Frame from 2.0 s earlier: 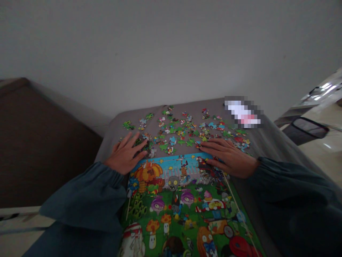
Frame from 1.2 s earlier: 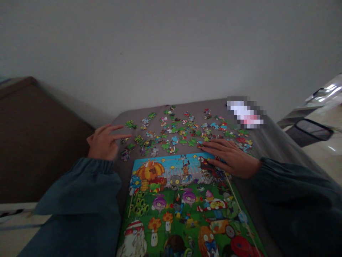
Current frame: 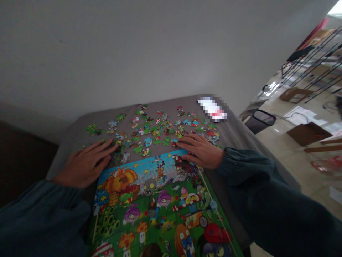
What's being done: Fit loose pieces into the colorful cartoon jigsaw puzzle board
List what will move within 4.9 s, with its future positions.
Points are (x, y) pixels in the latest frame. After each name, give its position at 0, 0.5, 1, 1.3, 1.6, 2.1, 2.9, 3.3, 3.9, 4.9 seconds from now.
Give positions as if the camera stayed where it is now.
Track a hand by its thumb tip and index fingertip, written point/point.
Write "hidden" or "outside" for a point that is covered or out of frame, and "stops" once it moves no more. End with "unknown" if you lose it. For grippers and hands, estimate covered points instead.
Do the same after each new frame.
left hand: (109, 154)/(116, 147) (110, 154)/(116, 147) (110, 154)/(116, 147) (112, 147)/(117, 141) (153, 140)/(154, 129) (156, 140)/(154, 130) (155, 139)/(151, 131) (155, 141)/(150, 129) (150, 136)/(150, 128) (145, 116)/(141, 111)
right hand: (181, 158)/(174, 145) (183, 146)/(181, 137) (181, 151)/(176, 140) (176, 146)/(172, 133) (174, 143)/(170, 135) (178, 146)/(175, 138) (196, 129)/(192, 124) (209, 122)/(202, 113) (206, 124)/(198, 117) (202, 128)/(194, 124)

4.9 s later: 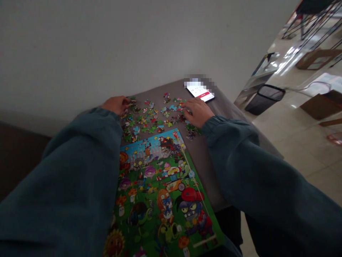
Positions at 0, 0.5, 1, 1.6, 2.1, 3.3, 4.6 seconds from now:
green jigsaw piece with white and orange print: (129, 103) (117, 100) (112, 199) (122, 207) (124, 207) (126, 203) (128, 206)
left hand: (132, 106)/(129, 102) (121, 100)/(116, 101) (115, 200)/(116, 193) (123, 216)/(123, 205) (120, 218)/(126, 210) (123, 203)/(126, 196) (100, 136)/(104, 133)
right hand: (184, 111)/(178, 109) (184, 112)/(178, 111) (182, 117)/(176, 115) (181, 119)/(176, 116) (180, 120)/(176, 119) (178, 123)/(173, 123) (177, 123)/(170, 122)

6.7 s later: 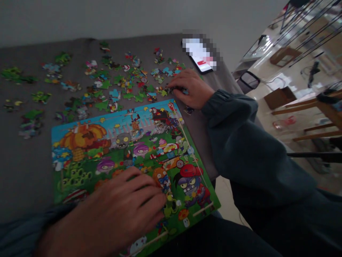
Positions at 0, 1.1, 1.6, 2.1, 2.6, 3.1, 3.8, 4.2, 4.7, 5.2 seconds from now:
yellow-green and black jigsaw piece: (170, 206) hidden hidden hidden hidden (107, 106) (125, 125) (127, 124) (132, 128) (133, 131)
left hand: (164, 209)/(163, 204) (149, 215)/(153, 218) (152, 209)/(149, 215) (144, 216)/(151, 207) (142, 216)/(145, 223) (104, 100)/(110, 104) (125, 122)/(124, 119) (128, 121)/(125, 118) (123, 134)/(127, 128) (118, 138)/(123, 137)
right hand: (173, 91)/(165, 92) (169, 93)/(164, 93) (172, 92)/(165, 92) (173, 91)/(163, 92) (173, 90)/(164, 89) (160, 95)/(157, 90) (121, 137)/(135, 127) (123, 138)/(137, 128) (118, 146)/(135, 144) (126, 145)/(148, 144)

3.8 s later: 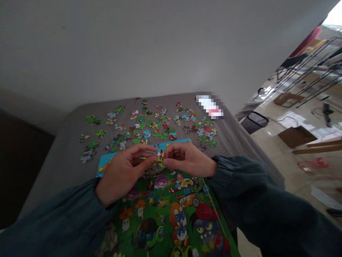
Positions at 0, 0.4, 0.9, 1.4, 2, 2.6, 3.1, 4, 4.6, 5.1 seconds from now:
yellow-green and black jigsaw piece: (159, 159) (161, 159) (165, 163) (165, 165) (166, 170) (205, 248) (198, 252) (187, 250) (179, 251) (181, 249)
left hand: (161, 158)/(157, 154) (164, 158)/(158, 154) (159, 167)/(163, 163) (157, 170)/(160, 170) (161, 169)/(159, 175) (207, 238)/(203, 251) (196, 247)/(196, 256) outside/(184, 255) outside outside/(189, 250)
right hand: (159, 169)/(165, 161) (159, 170)/(166, 162) (157, 177)/(163, 176) (160, 176)/(174, 177) (164, 178)/(171, 179) (174, 151)/(184, 158) (174, 151)/(182, 157) (175, 154)/(181, 158) stops

